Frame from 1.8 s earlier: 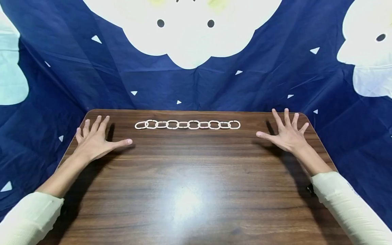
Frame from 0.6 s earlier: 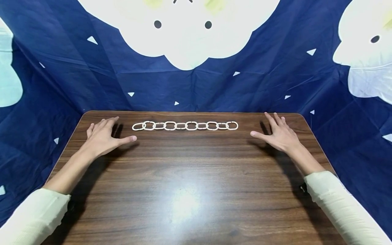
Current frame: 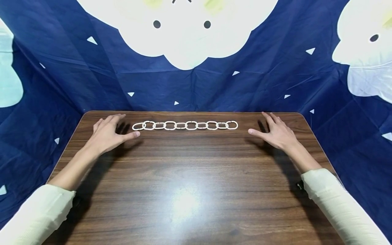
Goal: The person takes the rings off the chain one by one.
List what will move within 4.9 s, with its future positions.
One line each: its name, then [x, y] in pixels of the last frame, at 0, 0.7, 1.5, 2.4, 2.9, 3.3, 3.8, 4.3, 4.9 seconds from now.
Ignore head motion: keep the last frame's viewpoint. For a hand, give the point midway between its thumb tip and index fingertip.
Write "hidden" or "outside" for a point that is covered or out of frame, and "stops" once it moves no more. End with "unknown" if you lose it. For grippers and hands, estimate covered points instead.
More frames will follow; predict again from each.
left hand: [126, 124] [134, 124] [145, 123] [152, 123] [157, 123] [161, 123] [166, 123] [171, 123] [176, 125]
right hand: [252, 120] [250, 120] [246, 121] [245, 122] [244, 121] [242, 121] [241, 123] stops

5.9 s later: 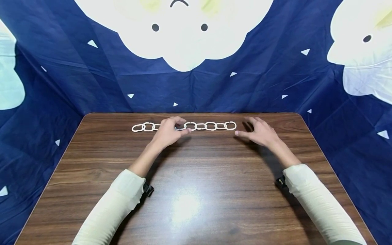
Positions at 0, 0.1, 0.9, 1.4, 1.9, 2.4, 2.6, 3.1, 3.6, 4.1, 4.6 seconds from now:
left hand: [183, 126] [185, 126] [194, 127] [201, 127] [211, 130] [217, 131] [219, 131] [221, 129] stops
right hand: [236, 124] [236, 125] [234, 125] [233, 125] [232, 125] [232, 125] [230, 125] stops

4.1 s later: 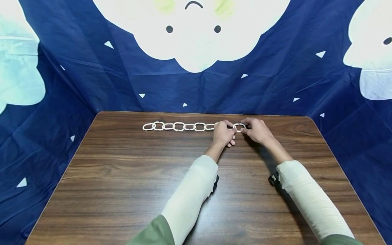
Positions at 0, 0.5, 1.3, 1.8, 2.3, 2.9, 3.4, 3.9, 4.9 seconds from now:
white plastic ring chain: [194, 127] [198, 129] [201, 129] [201, 128] [200, 129] [197, 130] [197, 129] [193, 129] [185, 130]
white plastic ring: [239, 127] [241, 128] [239, 128] [237, 128] [234, 128] [229, 126] [226, 125] [221, 123] [214, 120]
white plastic ring: hidden hidden hidden hidden [229, 130] [228, 129] [225, 129] [218, 129] [213, 127]
left hand: [230, 128] [231, 128] [231, 128] [229, 128] [226, 127] [222, 126] [218, 124] [212, 122] [206, 117]
right hand: [236, 126] [237, 126] [238, 127] [236, 126] [233, 126] [229, 125] [225, 124] [220, 123] [211, 122]

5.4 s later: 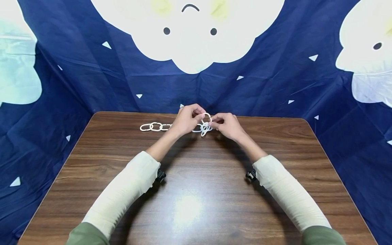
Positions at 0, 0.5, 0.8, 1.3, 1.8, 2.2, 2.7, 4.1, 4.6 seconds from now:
right hand: [204, 123] [201, 124] [203, 122] [196, 127] [196, 126] [202, 123] [203, 116] [203, 118] [201, 119]

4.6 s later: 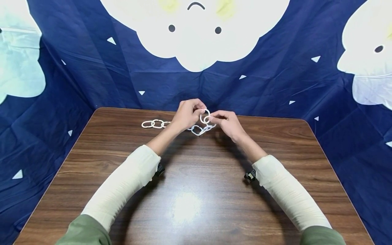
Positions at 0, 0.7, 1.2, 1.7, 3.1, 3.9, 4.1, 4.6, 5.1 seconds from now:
white plastic ring chain: [193, 129] [191, 129] [185, 126] [193, 129] [194, 133] [175, 125] [175, 125] [173, 125] [171, 124]
white plastic ring: [205, 116] [196, 130] [189, 147] stops
left hand: [199, 109] [190, 124] [182, 143] [186, 137] [201, 116] [201, 124] [201, 123] [199, 119] [199, 116]
right hand: [204, 117] [208, 115] [208, 115] [208, 115] [206, 113] [207, 110] [208, 110] [207, 110] [208, 114]

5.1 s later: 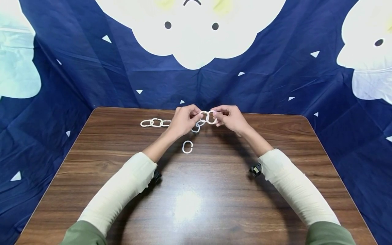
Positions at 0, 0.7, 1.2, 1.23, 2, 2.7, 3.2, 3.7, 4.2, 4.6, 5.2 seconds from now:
white plastic ring chain: [170, 123] [169, 123] [187, 126] [187, 126] [167, 124] stops
white plastic ring: [212, 117] [212, 120] [220, 120] [222, 119] [234, 129] [238, 129] stops
right hand: [207, 112] [208, 116] [214, 116] [215, 116] [230, 125] [236, 126] [237, 125] [229, 116] [215, 110] [209, 110] [207, 113]

